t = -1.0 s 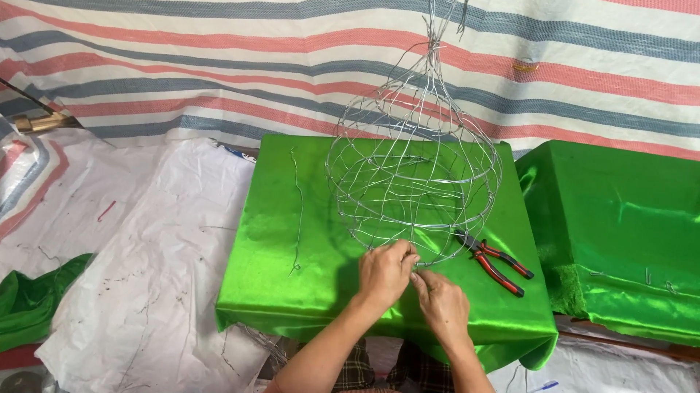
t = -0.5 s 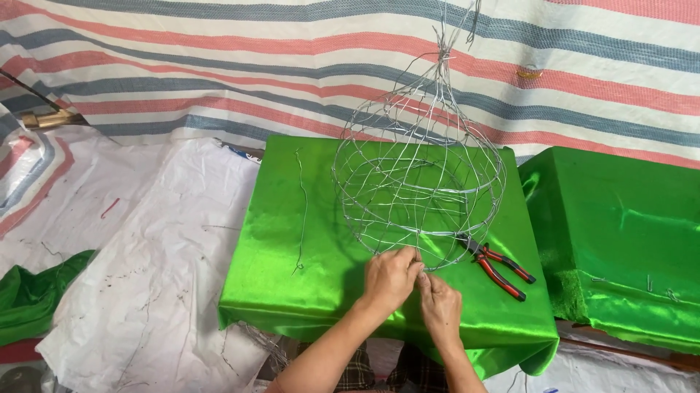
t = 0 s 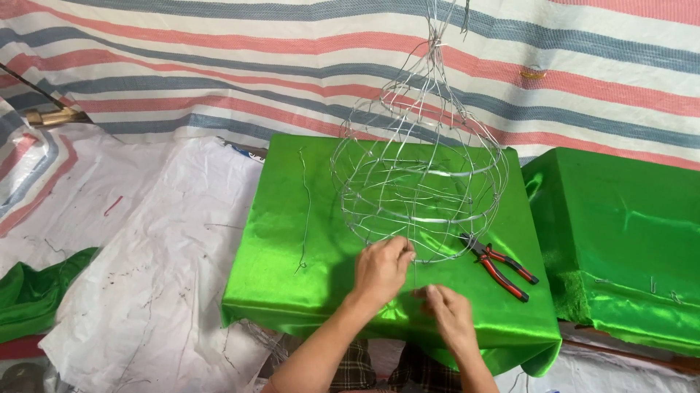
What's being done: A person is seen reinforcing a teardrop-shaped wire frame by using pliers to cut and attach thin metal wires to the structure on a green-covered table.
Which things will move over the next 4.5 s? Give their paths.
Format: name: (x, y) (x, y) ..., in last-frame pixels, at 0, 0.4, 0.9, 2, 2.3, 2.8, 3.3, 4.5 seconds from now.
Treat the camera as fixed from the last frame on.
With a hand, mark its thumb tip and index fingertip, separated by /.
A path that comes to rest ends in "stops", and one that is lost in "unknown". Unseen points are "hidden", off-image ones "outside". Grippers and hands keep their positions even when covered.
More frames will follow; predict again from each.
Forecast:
left hand: (408, 251)/(408, 253) (403, 244)/(401, 245) (403, 251)/(404, 250) (405, 268)/(407, 239) (406, 259)/(409, 234) (409, 260)/(415, 244) (413, 258)/(417, 239) (412, 268)/(410, 231)
right hand: (429, 290)/(417, 294) (412, 279)/(432, 253) (407, 257)/(438, 244) (418, 253)/(426, 242) (409, 293)/(405, 284) (416, 272)/(408, 254) (432, 254)/(423, 242) (419, 276)/(415, 283)

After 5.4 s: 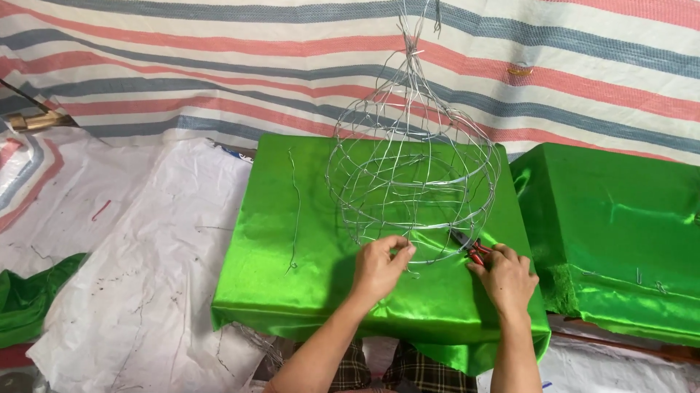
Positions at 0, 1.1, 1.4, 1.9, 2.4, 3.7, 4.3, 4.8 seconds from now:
teardrop-shaped wire frame: (413, 165) (412, 169) (414, 169) (420, 178) (419, 180) (414, 171) (414, 173) (421, 174)
red and black pliers: (479, 252) (416, 331) (417, 318) (414, 327) (411, 331) (413, 339) (419, 332) (407, 326)
left hand: (409, 251)/(411, 248) (413, 256)/(415, 254) (419, 261)/(420, 256) (422, 269)/(426, 262) (421, 268)/(426, 265) (409, 265)/(412, 258) (398, 266)/(402, 262) (394, 267)/(398, 263)
right hand: (470, 268)/(483, 263) (411, 378)/(400, 347) (401, 349)/(398, 313) (404, 345)/(394, 331) (403, 339)/(393, 333) (424, 375)/(404, 340) (424, 382)/(402, 357) (420, 374)/(400, 353)

